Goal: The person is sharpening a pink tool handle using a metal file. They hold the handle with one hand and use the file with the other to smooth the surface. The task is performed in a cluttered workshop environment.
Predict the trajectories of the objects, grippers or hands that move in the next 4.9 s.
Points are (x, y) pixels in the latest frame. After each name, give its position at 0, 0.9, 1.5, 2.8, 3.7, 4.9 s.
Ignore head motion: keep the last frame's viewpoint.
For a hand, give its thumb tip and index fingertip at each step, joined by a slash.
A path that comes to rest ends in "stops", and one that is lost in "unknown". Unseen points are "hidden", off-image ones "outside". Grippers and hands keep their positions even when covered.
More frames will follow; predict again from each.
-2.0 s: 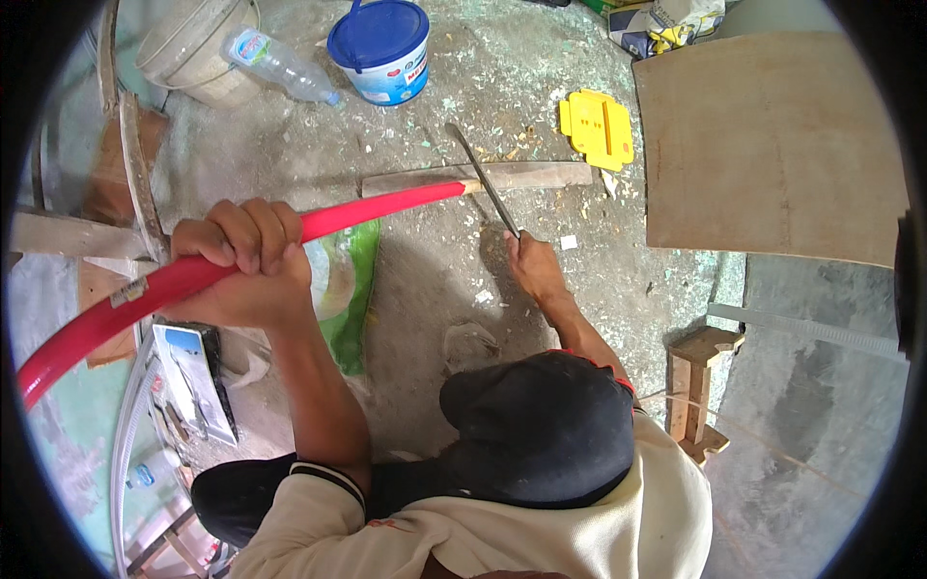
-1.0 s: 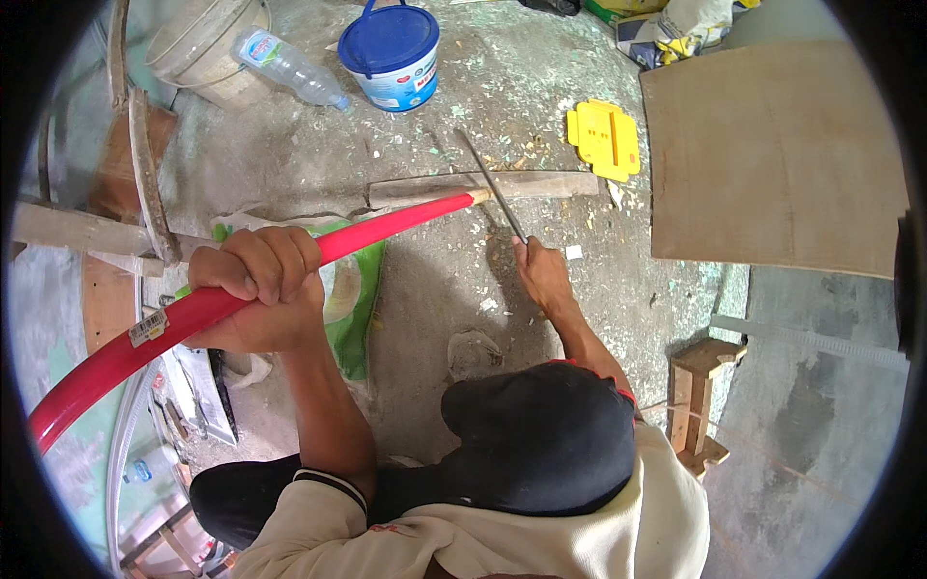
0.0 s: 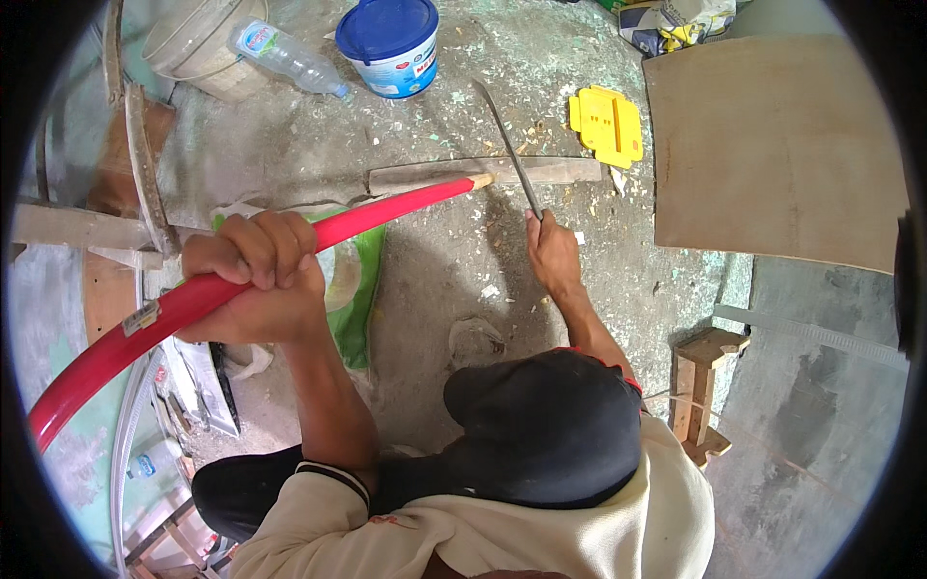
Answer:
red-pink pole with whittled wooden tip: (324, 233) (317, 223) (323, 212) (321, 228) (319, 215) (99, 180)
long hooked metal blade with wooden handle: (517, 165) (509, 171) (507, 176) (499, 175) (508, 173) (509, 174)
left hand: (152, 323)/(239, 276) (149, 322)/(228, 247) (150, 261)/(235, 266) (141, 283)/(244, 295) (150, 258)/(237, 267) (43, 209)/(102, 147)
right hand: (533, 219)/(540, 230) (523, 223)/(534, 236) (518, 222)/(528, 229) (519, 222)/(530, 231) (524, 216)/(534, 228) (547, 206)/(579, 180)

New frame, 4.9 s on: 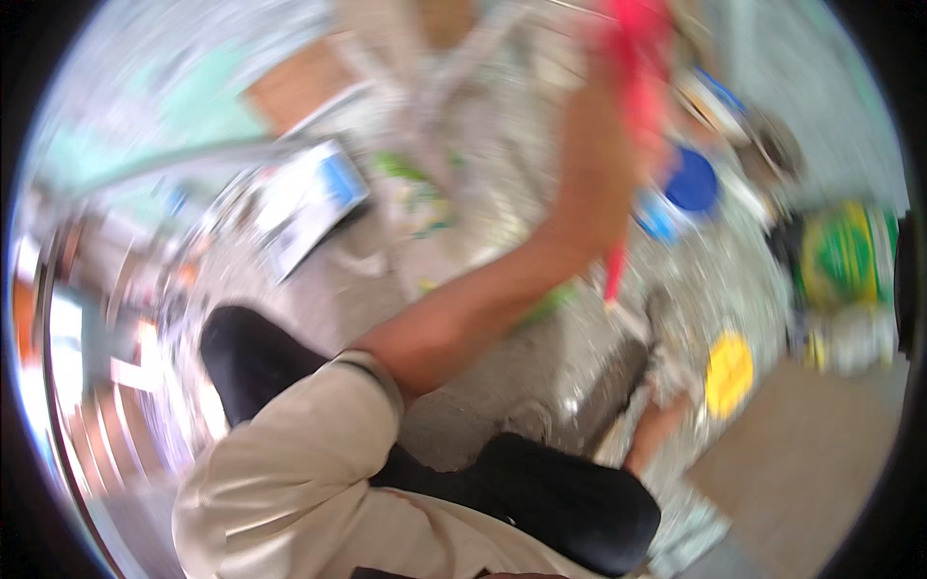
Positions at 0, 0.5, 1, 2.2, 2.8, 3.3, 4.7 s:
red-pink pole with whittled wooden tip: (634, 130) (481, 156) (507, 140) (444, 271) (432, 272) (430, 282) (470, 308)
long hooked metal blade with wooden handle: (659, 347) (622, 384) stops
blue paint roller: (342, 182) (342, 182) (342, 182) (150, 254) (158, 258) (145, 254) (157, 240)
left hand: (574, 42)/(642, 111) (466, 122)/(431, 165) (279, 212)/(272, 203) (187, 245)/(189, 248) (188, 249)/(189, 251) (185, 250)/(189, 253) (189, 242)/(192, 246)
right hand: (655, 386)/(686, 388) (697, 223)/(735, 117) (586, 176)/(562, 127) (557, 307)/(544, 274) (541, 308)/(523, 274) (530, 312)/(517, 285) (544, 324)/(556, 331)

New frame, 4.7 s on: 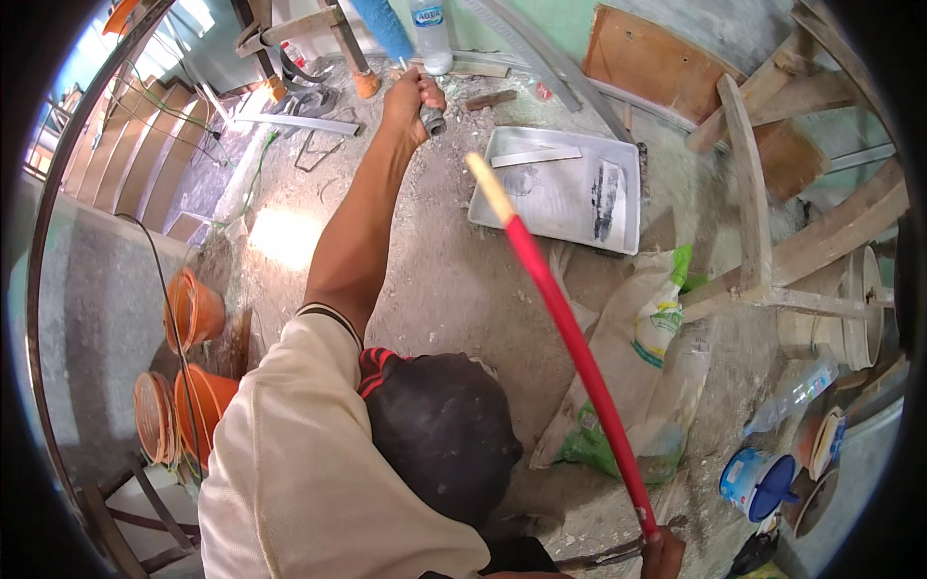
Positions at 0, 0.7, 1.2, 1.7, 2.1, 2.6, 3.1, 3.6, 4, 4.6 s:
red-pink pole with whittled wooden tip: (620, 446) (807, 432) (780, 485) (781, 568) (762, 545) (736, 532) (710, 555) (702, 562) (704, 571) (711, 573)
long hooked metal blade with wooden handle: (611, 554) (611, 554) (611, 554) (611, 554) (637, 545) (641, 554) (661, 546) (654, 540) (663, 543) (664, 547)
blue paint roller: (384, 26) (575, 129) (596, 186) stops
left hand: (422, 69)/(424, 77) (514, 196)/(498, 208) (584, 222)/(583, 191) (767, 577)/(758, 569) unknown
right hand: (655, 527)/(648, 527) (761, 546)/(764, 543) (769, 574)/(784, 572) unknown

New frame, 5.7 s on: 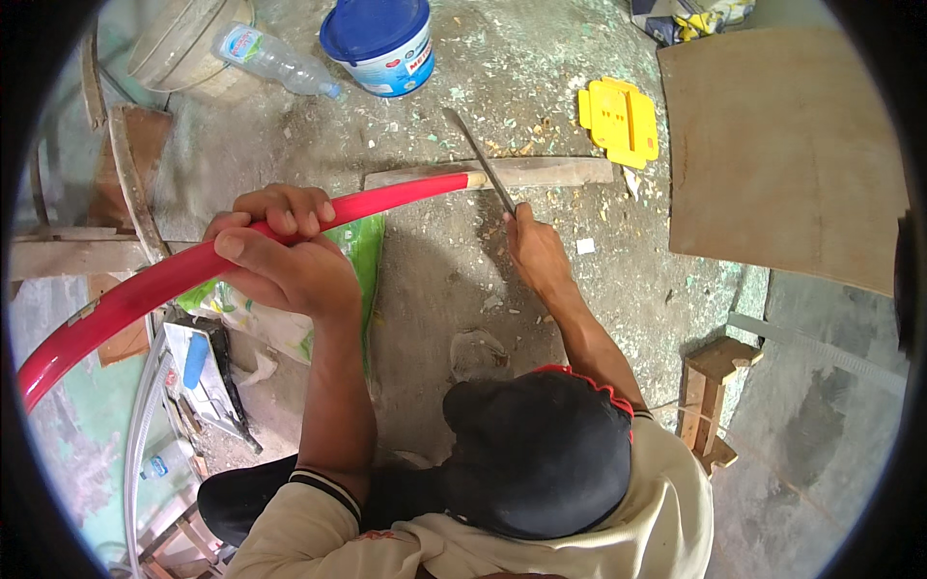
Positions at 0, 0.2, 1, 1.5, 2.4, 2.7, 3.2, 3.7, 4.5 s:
red-pink pole with whittled wooden tip: (340, 210) (348, 201) (348, 196) (359, 202) (357, 209) (355, 214) (348, 211) (343, 218) (341, 212)
left hand: (212, 233)/(256, 210) (215, 227)/(262, 208) (241, 177)/(255, 190) (254, 190)/(258, 196) (259, 199)/(271, 216) (260, 211)/(270, 230) (257, 209)/(265, 228) (245, 194)/(253, 211) (246, 199)/(249, 211)

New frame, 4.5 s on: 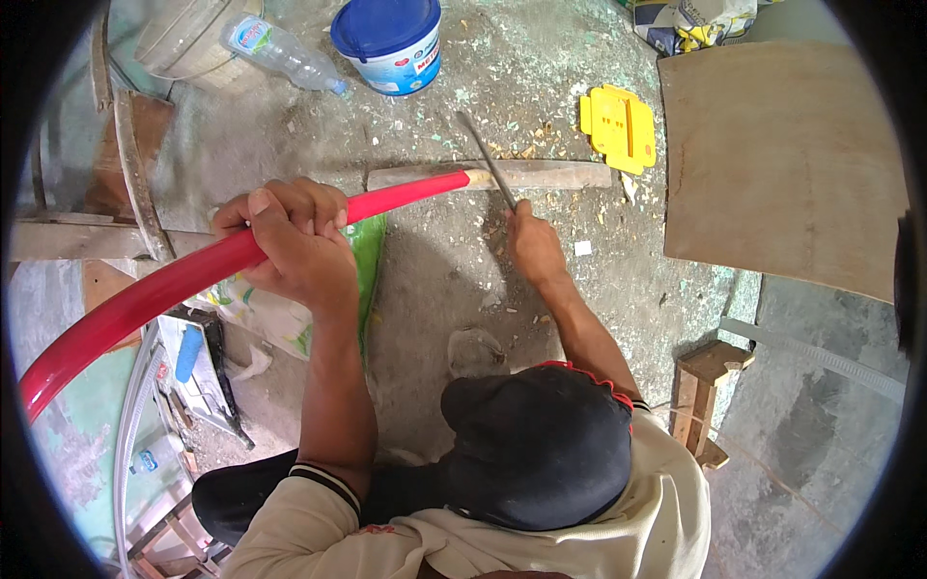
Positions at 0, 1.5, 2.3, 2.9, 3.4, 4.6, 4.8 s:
left hand: (260, 189)/(262, 202) (277, 196)/(255, 212) (291, 215)/(262, 231) (286, 217)/(260, 231) (287, 229)/(265, 239) (278, 212)/(253, 224) (280, 209)/(256, 219)

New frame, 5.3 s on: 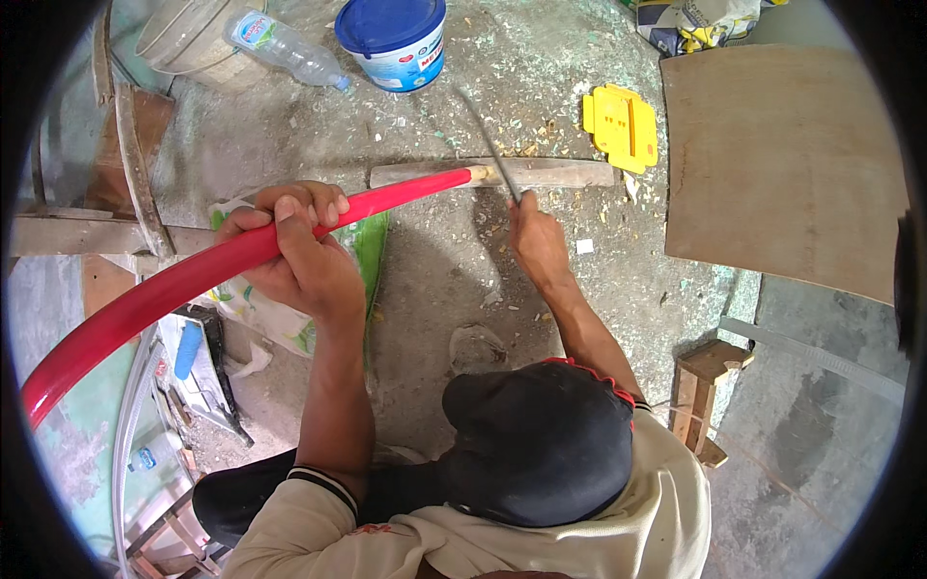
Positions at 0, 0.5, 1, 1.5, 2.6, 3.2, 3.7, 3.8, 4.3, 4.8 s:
red-pink pole with whittled wooden tip: (355, 207) (348, 211) (375, 222) (386, 225) (389, 234) (372, 232) (376, 227) (376, 227) (380, 228) (372, 230)
long hooked metal blade with wooden handle: (497, 156) (496, 166) (498, 176) (494, 160) (499, 167) (490, 161) (487, 170) (486, 170) (492, 172) (494, 160)
left hand: (290, 201)/(262, 209) (285, 211)/(266, 206) (284, 225)/(291, 191) (318, 246)/(333, 224) (321, 253)/(335, 240) (299, 235)/(306, 220) (306, 232)/(304, 213) (306, 229)/(305, 209) (312, 235)/(313, 216) (303, 234)/(304, 217)

